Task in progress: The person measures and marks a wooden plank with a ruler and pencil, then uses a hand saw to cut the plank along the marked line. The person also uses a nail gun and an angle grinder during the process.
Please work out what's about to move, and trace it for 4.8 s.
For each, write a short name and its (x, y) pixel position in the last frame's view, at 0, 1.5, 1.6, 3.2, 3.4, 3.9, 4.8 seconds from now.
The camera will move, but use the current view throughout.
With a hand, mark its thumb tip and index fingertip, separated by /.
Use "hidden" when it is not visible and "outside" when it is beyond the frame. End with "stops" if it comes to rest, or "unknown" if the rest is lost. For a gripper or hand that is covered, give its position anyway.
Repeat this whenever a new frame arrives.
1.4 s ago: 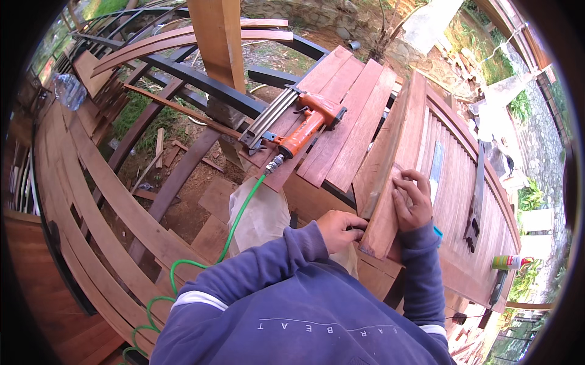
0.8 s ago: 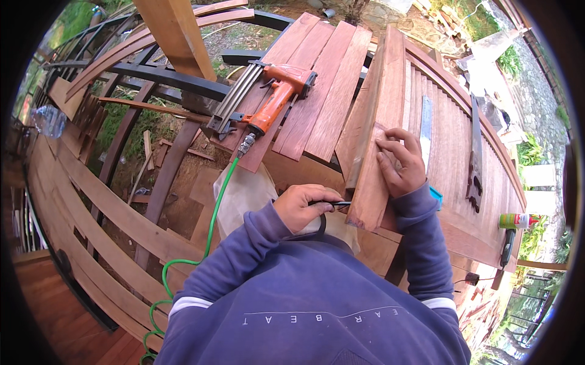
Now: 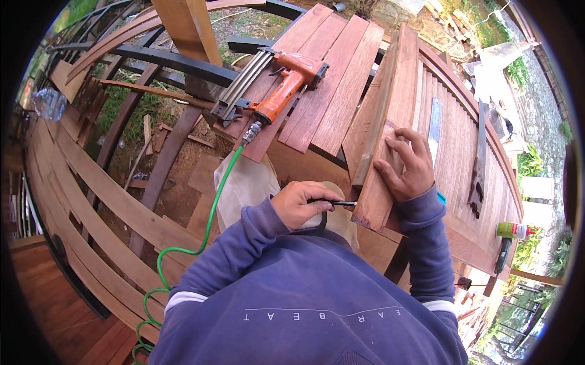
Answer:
dark pencil: (338, 203) (335, 123) (340, 108) (364, 30) (366, 27) (370, 34) (372, 30)
wooden plank with dark patches: (391, 128) (397, 119) (397, 116) (377, 107) (374, 107) (377, 109) (374, 106)
left hand: (329, 208)/(339, 202) (329, 132)/(335, 123) (335, 117)/(340, 108) (359, 30)/(361, 30) (362, 26)/(364, 26) (369, 34)/(372, 34) (377, 33)/(378, 33)
right hand: (378, 162)/(392, 142) (378, 164)/(390, 144) (379, 162)/(389, 143) (387, 68)/(393, 64) stops

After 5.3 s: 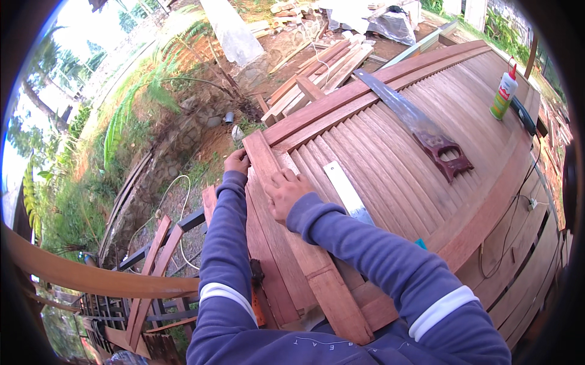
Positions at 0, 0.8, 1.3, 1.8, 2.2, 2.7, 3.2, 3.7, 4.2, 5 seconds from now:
dark pencil: (245, 155) (241, 155) (242, 155) (237, 155) (216, 163) (208, 173) (184, 304) (231, 333) (278, 348) outside
wooden plank with dark patches: (302, 239) (301, 239) (302, 239) (302, 239) (301, 238) (299, 231) (339, 194) (336, 215) stops
left hand: (249, 152)/(250, 148) (247, 153)/(245, 148) (243, 154)/(243, 150) (234, 158)/(233, 156) (218, 168)/(218, 168) (208, 188)/(209, 180) (204, 321)/(202, 302) (249, 344)/(247, 333) (293, 355)/(303, 347) outside
right hand: (273, 200)/(272, 189) (272, 201)/(272, 191) (275, 201)/(273, 191) (275, 202)/(274, 191) (273, 201)/(272, 189) (269, 211)/(270, 177) (317, 154)/(319, 147) (404, 213)/(403, 198) (423, 223)/(425, 211) (410, 270)/(414, 258)

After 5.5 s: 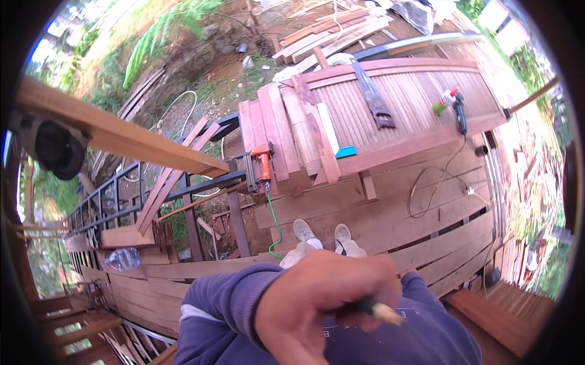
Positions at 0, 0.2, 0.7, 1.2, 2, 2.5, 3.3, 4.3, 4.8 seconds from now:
dark pencil: (373, 309) (370, 320) (401, 272) (395, 353) (293, 178) (289, 188) (293, 244) (288, 187) (325, 145)
wooden plank with dark patches: (316, 126) (316, 126) (316, 126) (316, 126) (316, 126) (318, 127) (325, 116) (347, 115) (347, 115)
left hand: outside/(369, 313) outside/(359, 322) (399, 328)/(401, 283) outside/(402, 338) (294, 181)/(296, 177) (291, 186)/(286, 183) (291, 242)/(291, 241) (285, 181)/(282, 180) (291, 169)/(287, 155)
right hand: (397, 273)/(401, 272) (397, 276)/(399, 276) (390, 261)/(394, 262) (388, 265)/(388, 267) (381, 228)/(387, 229) (347, 176)/(350, 169) (338, 159)/(352, 141) (301, 191)/(297, 187) (318, 162)/(313, 147)

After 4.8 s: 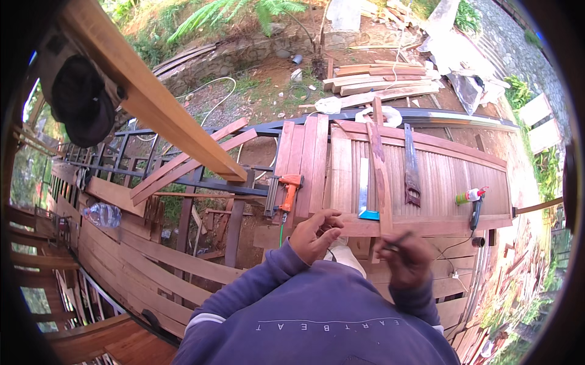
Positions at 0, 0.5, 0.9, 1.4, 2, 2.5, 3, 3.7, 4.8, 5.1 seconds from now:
wooden plank with dark patches: (381, 178) (381, 178) (381, 178) (381, 178) (381, 178) (381, 178) (381, 178) (381, 178) (431, 214) (424, 224)
plain wooden plank: (330, 180) (330, 180) (330, 180) (330, 180) (330, 180) (330, 176) (324, 174) (330, 189) (411, 218) (418, 224)
left hand: (337, 233)/(336, 215) (280, 252)/(279, 254) (260, 260)/(260, 265) (263, 255)/(263, 257) (288, 293)/(286, 292) (286, 295)/(285, 296) (285, 290)/(283, 291) (321, 222)/(302, 215) (357, 247)/(361, 229) (364, 245)/(374, 227)
right hand: (382, 255)/(384, 241) outside outside (504, 329)/(517, 330) (322, 221)/(321, 227) (331, 214)/(328, 217) (314, 236)/(311, 236) (293, 276)/(295, 276) (405, 249)/(425, 245) (395, 244)/(414, 249)

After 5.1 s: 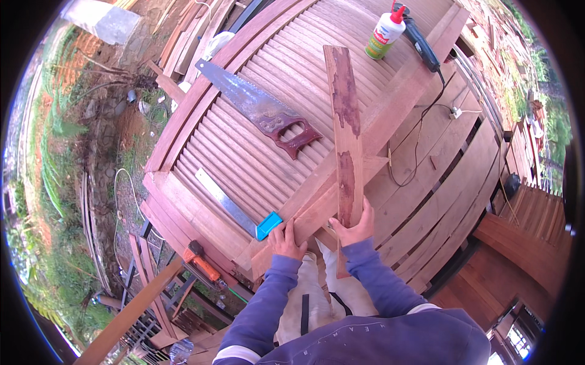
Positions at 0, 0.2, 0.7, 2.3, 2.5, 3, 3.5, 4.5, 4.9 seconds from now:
wooden plank with dark patches: (348, 151) (347, 159) (343, 185) (325, 196) (313, 202) (313, 202) (313, 202) (310, 197) (319, 183)
plain wooden plank: (317, 212) (316, 212) (304, 219) hidden hidden hidden hidden hidden hidden
dark angle grinder: (418, 40) (418, 40) (418, 40) (408, 29) (431, 54) (453, 172) (443, 201) (422, 119) (426, 126)
left hand: (304, 241)/(291, 220) (302, 239)/(287, 218) (300, 228)/(284, 214) (346, 203)/(325, 181) (413, 190)/(392, 171) (464, 210)/(457, 203) (464, 211)/(439, 203) (344, 163)/(316, 162) (351, 165)/(323, 158)
right hand: (333, 221)/(365, 197) (324, 227)/(359, 207) (307, 236)/(338, 226) (402, 48)/(410, 39) (419, 67)/(420, 65) (456, 151)/(431, 165) (447, 158)/(427, 179) (412, 104)/(407, 96) (422, 109)/(415, 100)

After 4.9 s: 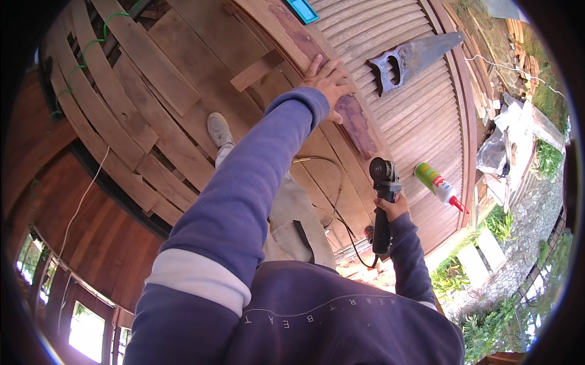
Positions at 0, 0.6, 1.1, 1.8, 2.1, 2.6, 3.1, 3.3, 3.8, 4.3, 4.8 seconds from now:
dark angle grinder: (384, 203) (383, 198) (384, 197) (384, 197) (385, 196) (385, 196) (385, 196) (386, 195) (387, 195) (386, 194) (388, 190)
right hand: (376, 200)/(381, 194) (374, 196)/(381, 192) (375, 196)/(381, 191) (376, 194)/(383, 190) (376, 193)/(383, 189) (376, 193)/(383, 189) (377, 194)/(383, 188) (378, 193)/(385, 186) (379, 193)/(386, 186) (378, 191)/(385, 186) (379, 188)/(385, 186)

